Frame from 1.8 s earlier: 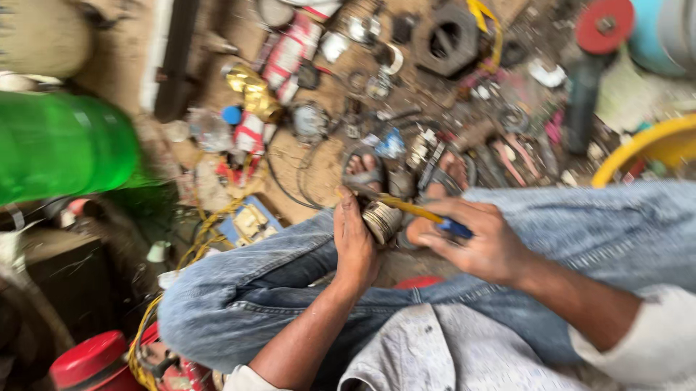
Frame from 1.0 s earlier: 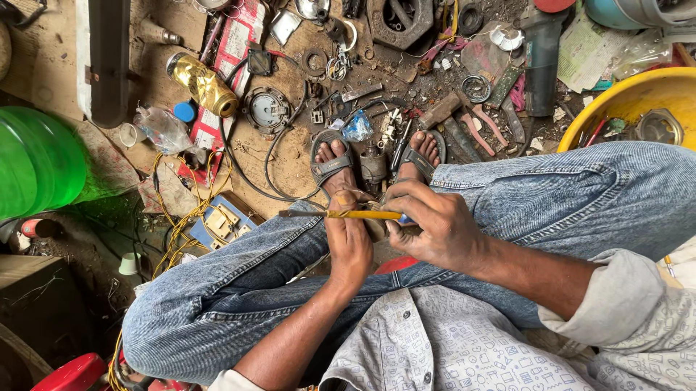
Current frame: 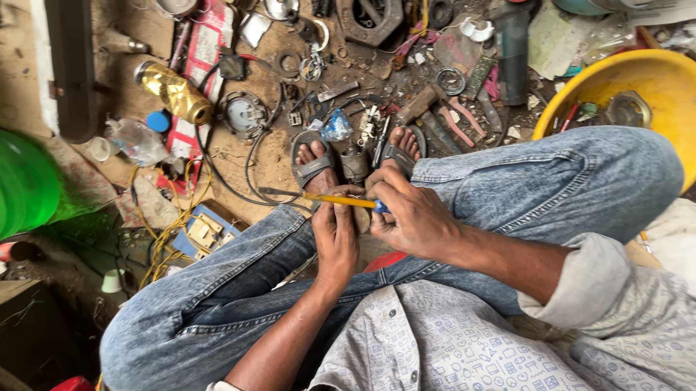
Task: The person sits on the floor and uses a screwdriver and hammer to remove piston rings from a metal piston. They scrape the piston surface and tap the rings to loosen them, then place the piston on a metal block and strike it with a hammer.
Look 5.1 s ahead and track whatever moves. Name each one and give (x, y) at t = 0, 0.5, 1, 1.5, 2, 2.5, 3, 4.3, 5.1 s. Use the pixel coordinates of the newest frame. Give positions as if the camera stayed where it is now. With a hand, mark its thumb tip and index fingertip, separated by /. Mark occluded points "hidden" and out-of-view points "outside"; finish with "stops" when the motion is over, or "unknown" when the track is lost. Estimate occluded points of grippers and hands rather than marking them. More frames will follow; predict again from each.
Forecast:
grooved metal piston: (360, 216) (358, 222) (333, 206) (304, 194) (289, 204) (276, 222) (272, 220) (263, 222) (263, 211)
yellow screwdriver with blue handle: (332, 200) (335, 216) (368, 97) (379, 117) stops
red-handled pliers: (457, 116) (457, 116) (457, 116) (457, 116) (426, 87) (111, 270) (177, 292) (204, 282) (176, 322)
left hand: (342, 195)/(356, 192) (346, 196)/(359, 208) (296, 180)/(333, 188) (271, 172)/(298, 162) (246, 179)/(279, 182) (226, 197)/(281, 195) (224, 203)/(267, 190) (248, 224)/(247, 179) (287, 228)/(272, 183)
right hand: (374, 218)/(375, 197) (379, 222)/(378, 201) (391, 108)/(386, 90) (459, 94)/(469, 83) (445, 108)/(457, 97) (421, 136)/(426, 123) (408, 244)/(367, 217) (411, 219)/(387, 206) (415, 214)/(402, 202)

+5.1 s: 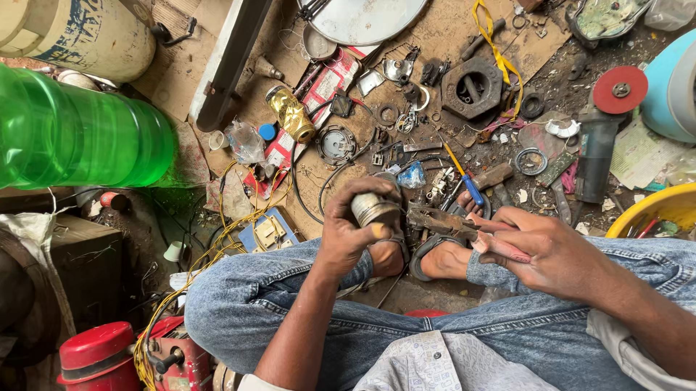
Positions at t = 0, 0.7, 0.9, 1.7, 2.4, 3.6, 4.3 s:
grooved metal piston: (374, 211) (362, 204) (359, 206) (372, 210) (393, 216) (342, 196) (382, 206)
red-handled pliers: (468, 230) (466, 219) (467, 220) (462, 223) (464, 226) (496, 198) (497, 170)
left hand: (393, 231)/(386, 190) (396, 217)/(366, 189) (390, 209)/(359, 191) (362, 213)/(379, 189) (385, 213)/(403, 200) (308, 180)/(336, 180) (380, 201)/(390, 183)
right hand: (493, 260)/(484, 245) (497, 248)/(475, 231) (495, 246)/(473, 225) (497, 245)/(465, 231) (493, 249)/(471, 225) (500, 212)/(506, 196) (514, 200)/(498, 174)

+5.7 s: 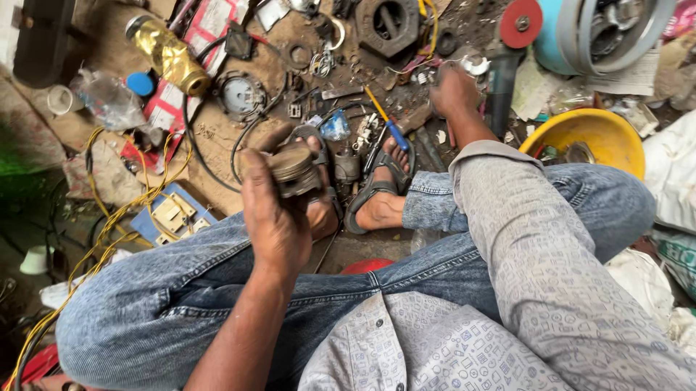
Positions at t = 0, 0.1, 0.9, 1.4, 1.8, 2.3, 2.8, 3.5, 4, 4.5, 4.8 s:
grooved metal piston: (294, 172) (305, 167) (320, 183) (362, 176) (357, 199) (363, 201) (368, 205) (391, 219) (324, 168) (272, 171) (287, 182)
yellow screwdriver with blue handle: (385, 117) (385, 117) (445, 129) (535, 125) (529, 135) (505, 161) (491, 175) (517, 191) (452, 139) (384, 194) (387, 198)
left hand: (245, 157)/(287, 130) (259, 155)/(300, 131) (356, 196)/(328, 151) (379, 203)/(357, 142) (384, 220)/(366, 176) (394, 217)/(370, 178) (398, 215)/(368, 187) (416, 239)/(404, 198) (320, 157)/(320, 143) (215, 161)/(258, 152) (237, 164)/(273, 160)
right hand: (419, 91)/(434, 82) (393, 106)/(404, 90) (464, 151)/(441, 115) (543, 143)/(533, 130) (559, 129)/(555, 124) (522, 163)/(517, 141) (500, 183)/(497, 167) (508, 160)/(501, 147) (470, 176)/(459, 157) (418, 213)/(387, 185) (420, 217)/(389, 185)

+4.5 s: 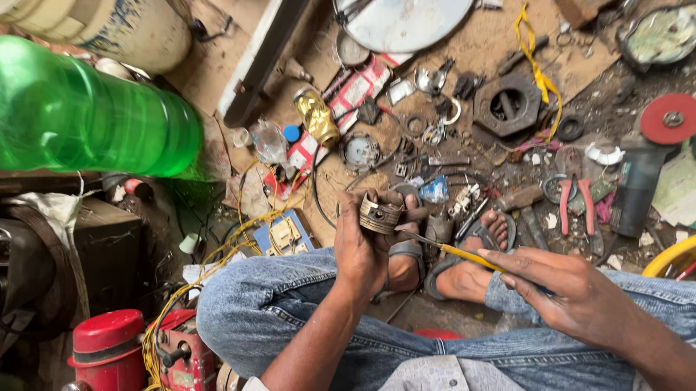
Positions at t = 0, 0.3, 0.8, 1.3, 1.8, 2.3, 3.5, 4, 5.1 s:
grooved metal piston: (381, 213) (390, 225) (395, 227) (404, 229) (404, 229) (403, 214) (458, 255) (474, 266) (493, 219)
yellow screwdriver with blue handle: (478, 260) (481, 265) (478, 268) (478, 271) (475, 272) (471, 254) (486, 240) (481, 239) (505, 204)
left hand: (340, 195)/(373, 195) (355, 201)/(383, 203) (361, 201)/(390, 210) (360, 217)/(403, 219) (377, 225)/(408, 215) (383, 209)/(392, 200) (438, 228)/(450, 211) (461, 261)/(458, 249) (432, 218)/(429, 216)
right hand: (511, 289)/(483, 252) (511, 293)/(485, 253) (517, 297)/(479, 254) (521, 304)/(478, 260) (507, 302)/(477, 262) (506, 271)/(488, 248) (465, 288)/(464, 229) (484, 299)/(474, 236) (481, 245)/(501, 201)

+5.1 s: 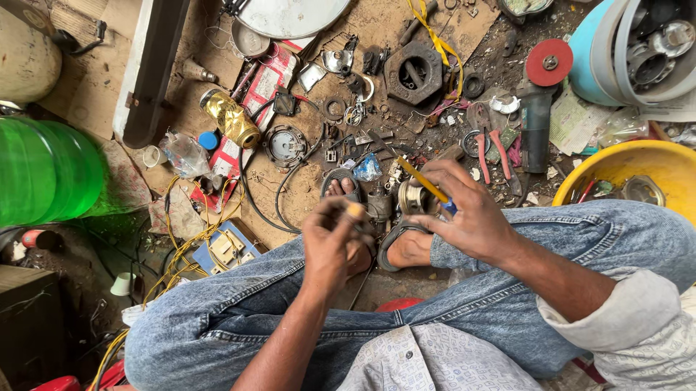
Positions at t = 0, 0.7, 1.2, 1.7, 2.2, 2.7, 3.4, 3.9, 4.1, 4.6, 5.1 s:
grooved metal piston: (414, 198) (405, 225) (408, 227) (352, 220) (323, 226) (326, 225) (327, 224) (333, 221) (352, 227) (397, 227) (409, 229)
yellow screwdriver with blue handle: (422, 180) (421, 204) (423, 190) (436, 205) (418, 225) (418, 228) (417, 226) (422, 219) (434, 220) (417, 207) (426, 205)
left hand: (359, 210)/(358, 208) (397, 245)/(391, 205) (413, 264)/(396, 198) (358, 223)/(354, 194) (260, 217)/(335, 202) (273, 217)/(334, 200) (281, 219)/(337, 204) (285, 219)/(336, 204) (335, 212)/(346, 203) (408, 245)/(386, 195) (405, 252)/(398, 207)
right hand: (410, 226)/(417, 178) (416, 256)/(408, 201) (418, 255)/(409, 203) (449, 226)/(429, 193) (464, 240)/(425, 214) (457, 245)/(415, 215) (457, 240)/(417, 217) (450, 233)/(426, 211) (439, 237)/(427, 210) (417, 252)/(408, 200) (421, 254)/(412, 200)

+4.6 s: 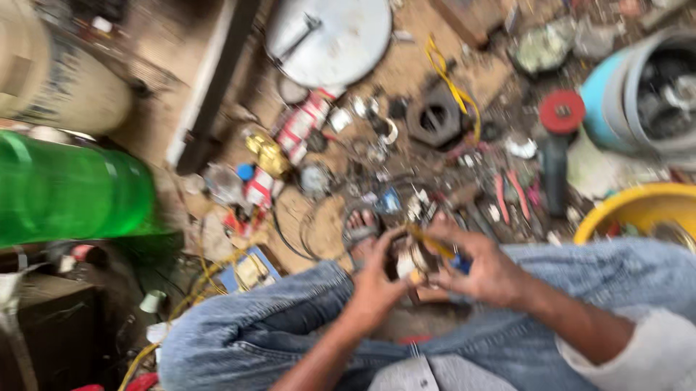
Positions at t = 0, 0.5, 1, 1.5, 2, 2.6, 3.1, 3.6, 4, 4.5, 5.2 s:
grooved metal piston: (413, 262) (424, 263) (423, 269) (369, 240) (361, 242) (361, 239) (355, 230) (359, 231) (362, 231) stops
yellow screwdriver with blue handle: (433, 243) (441, 241) (441, 254) (446, 248) (440, 254) (440, 255) (437, 252) (436, 253) (443, 251) (436, 251) (440, 246)
left hand: (424, 279)/(404, 231) (421, 285)/(415, 242) (423, 290)/(415, 245) (381, 265)/(356, 214) (378, 265)/(349, 214) (371, 268)/(345, 211) (342, 242)/(355, 209) (344, 238)/(362, 218) (340, 236)/(363, 218) (347, 239)/(370, 225) (341, 235)/(369, 230)
right hand: (432, 287)/(425, 237) (436, 288)/(428, 236) (436, 292)/(425, 252) (473, 265)/(445, 237) (478, 271)/(438, 244) (478, 275)/(436, 245) (474, 270)/(432, 240) (474, 272)/(433, 241) (478, 270)/(442, 241) (478, 271)/(435, 241) (483, 269)/(442, 241)

